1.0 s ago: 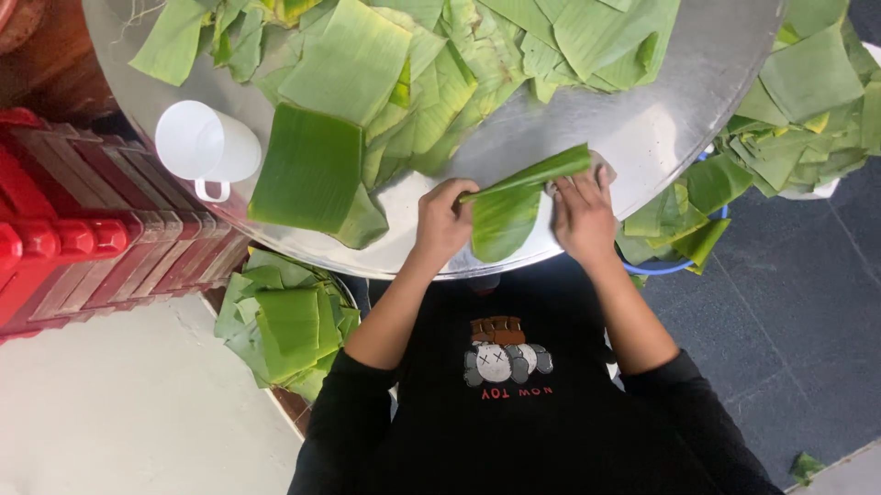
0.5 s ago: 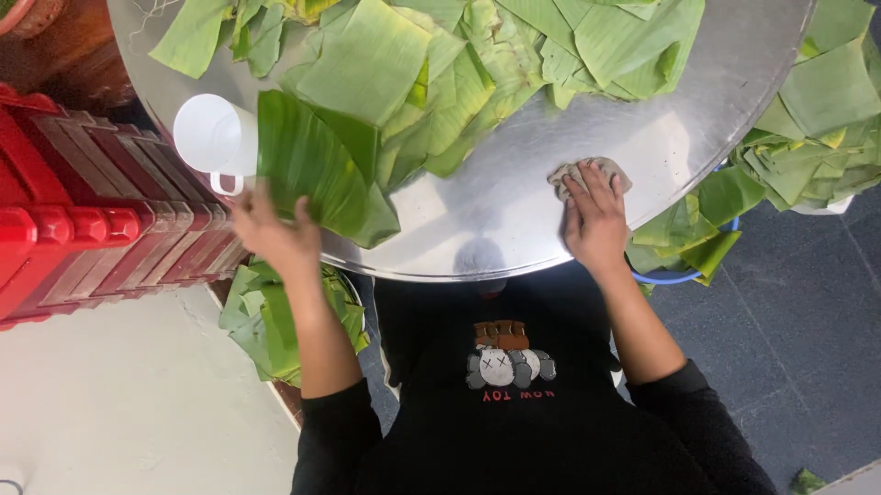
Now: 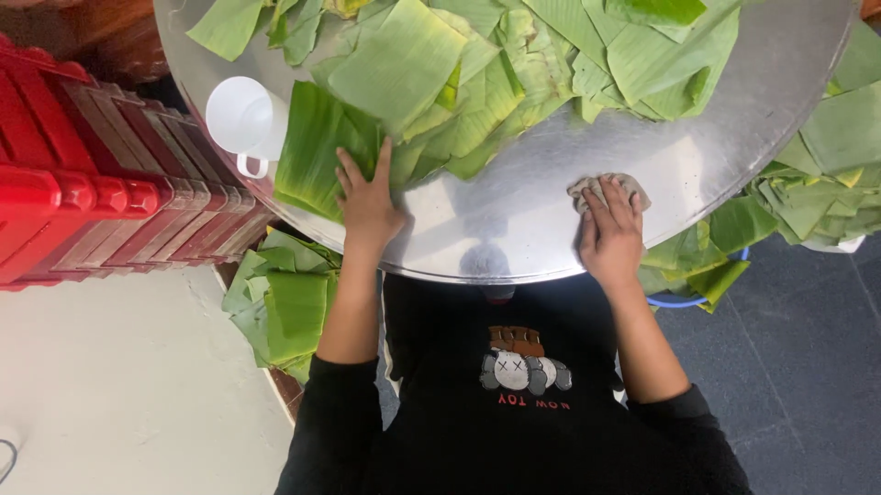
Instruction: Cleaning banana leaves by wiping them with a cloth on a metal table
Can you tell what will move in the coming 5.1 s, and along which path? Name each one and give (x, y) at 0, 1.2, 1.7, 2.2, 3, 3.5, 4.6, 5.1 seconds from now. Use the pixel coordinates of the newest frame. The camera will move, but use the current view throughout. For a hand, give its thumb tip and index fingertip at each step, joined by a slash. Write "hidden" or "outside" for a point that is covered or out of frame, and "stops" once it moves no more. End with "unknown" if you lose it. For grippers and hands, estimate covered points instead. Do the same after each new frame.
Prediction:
glossy dark green banana leaf: (325, 151) (342, 173) stops
grey-brown cloth: (607, 193) (616, 214) (616, 214) (616, 214) (607, 231) (507, 235) (494, 221) (494, 220)
pale green banana leaf: hidden hidden (524, 52) (528, 73) (524, 225) (566, 213) (538, 191) (536, 193)
pile of banana leaf pieces: (502, 76) (553, 43) (557, 69) stops
left hand: (399, 215)/(390, 143) (442, 221)/(432, 182) (472, 207)/(469, 183) (465, 134)/(465, 116) (482, 260)/(470, 224) (506, 255)/(485, 190) (488, 262)/(447, 181) (484, 267)/(463, 186)
right hand: (586, 210)/(583, 191) (563, 99)/(547, 45) (517, 135)/(510, 126) (539, 136)/(568, 87) (641, 203)/(628, 188) (511, 208)/(511, 190) (465, 219)/(464, 203) (468, 226)/(470, 219)

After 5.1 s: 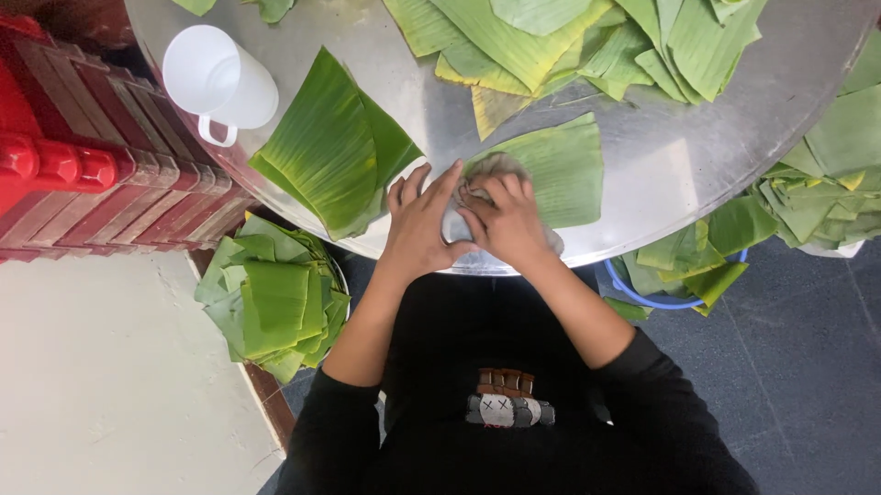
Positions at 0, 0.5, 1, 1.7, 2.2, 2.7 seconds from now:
grey-brown cloth: (493, 199) (520, 248) (491, 160) (531, 168) (623, 153) (593, 162)
pale green banana leaf: (540, 173) (530, 180) (538, 176) (521, 178) (524, 178) (517, 184)
left hand: (478, 255)/(458, 163) (475, 228)/(457, 166) (478, 244)/(430, 158) (486, 247)/(437, 158) (487, 246)/(437, 159) (491, 238)/(438, 161)
right hand: (462, 208)/(464, 202) (485, 265)/(486, 262) (469, 192)/(460, 173) (509, 172)/(493, 161) (583, 130)/(577, 117) (543, 143)/(529, 131)

